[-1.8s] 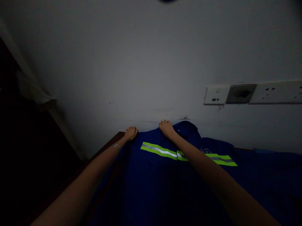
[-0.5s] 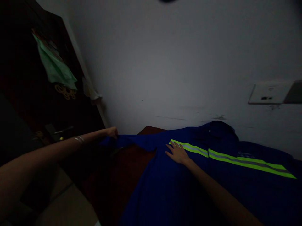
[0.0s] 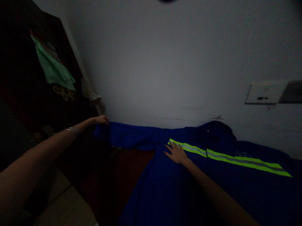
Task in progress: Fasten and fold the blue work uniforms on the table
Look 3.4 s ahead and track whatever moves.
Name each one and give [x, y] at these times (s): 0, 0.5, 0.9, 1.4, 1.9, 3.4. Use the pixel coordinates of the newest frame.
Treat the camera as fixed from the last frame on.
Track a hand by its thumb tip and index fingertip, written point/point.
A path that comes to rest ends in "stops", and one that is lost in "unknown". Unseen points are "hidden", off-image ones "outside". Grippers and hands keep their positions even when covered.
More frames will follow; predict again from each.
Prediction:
dark blue work jacket with reflective stripes: [202, 183] [202, 183] [199, 189] [191, 196] stops
left hand: [110, 125]/[108, 125] [111, 120]/[109, 121] [131, 132]/[131, 132] [134, 124]/[137, 125] [133, 146]/[132, 148] [135, 147]/[136, 154]

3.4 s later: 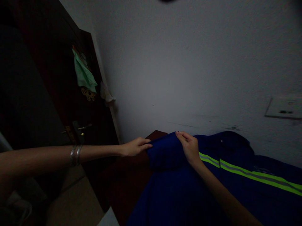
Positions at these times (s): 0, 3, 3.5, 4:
dark blue work jacket with reflective stripes: [210, 190] [228, 206] [220, 192] [212, 181]
left hand: [153, 146]/[153, 152] [189, 141]/[190, 141] outside outside
right hand: [176, 133]/[176, 139] [226, 181]/[215, 165] unknown

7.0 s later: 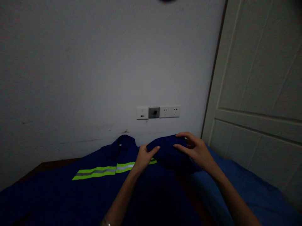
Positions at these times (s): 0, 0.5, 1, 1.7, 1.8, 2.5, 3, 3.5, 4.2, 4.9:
left hand: [160, 147]/[160, 149] [160, 148]/[158, 143] [155, 143]/[153, 146] [154, 143]/[153, 145] [154, 143]/[153, 143] [158, 144]/[158, 146] [158, 143]/[153, 146] [155, 141]/[152, 141] [154, 142]/[152, 141] [159, 144]/[158, 143]
right hand: [176, 145]/[175, 137] [178, 143]/[178, 144] [185, 138]/[184, 139] [177, 147]/[180, 149] [178, 144]/[181, 146] [184, 135]/[184, 135] [183, 134]/[180, 132] [183, 134]/[181, 134] [178, 139]/[179, 131] [163, 150]/[168, 148]

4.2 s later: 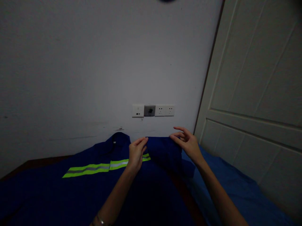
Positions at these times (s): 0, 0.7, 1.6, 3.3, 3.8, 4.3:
left hand: [149, 139]/[147, 138] [154, 141]/[152, 140] [151, 164]/[146, 156] [166, 177]/[166, 170] [168, 172]/[170, 171] [169, 166]/[171, 165]
right hand: [172, 136]/[173, 129] [158, 147]/[162, 145] [219, 108]/[219, 104] [205, 147]/[203, 147] [218, 159]/[212, 157] [219, 159]/[215, 159]

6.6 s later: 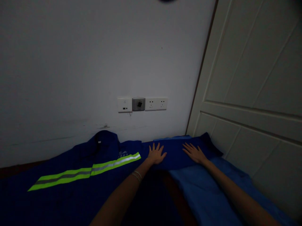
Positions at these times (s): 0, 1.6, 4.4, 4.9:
dark blue work jacket with reflective stripes: [94, 195] [94, 195] outside outside
left hand: [167, 153]/[164, 146] outside/[58, 209] [160, 175]/[156, 172] [161, 167]/[158, 163]
right hand: [184, 151]/[183, 145] [149, 182]/[150, 167] unknown

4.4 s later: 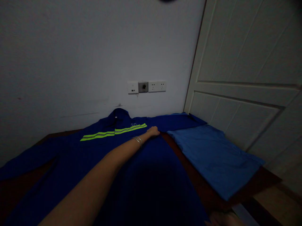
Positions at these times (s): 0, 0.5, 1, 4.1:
left hand: [159, 133]/[157, 133] [161, 130]/[158, 128] [164, 135]/[164, 136] [151, 123]/[151, 125]

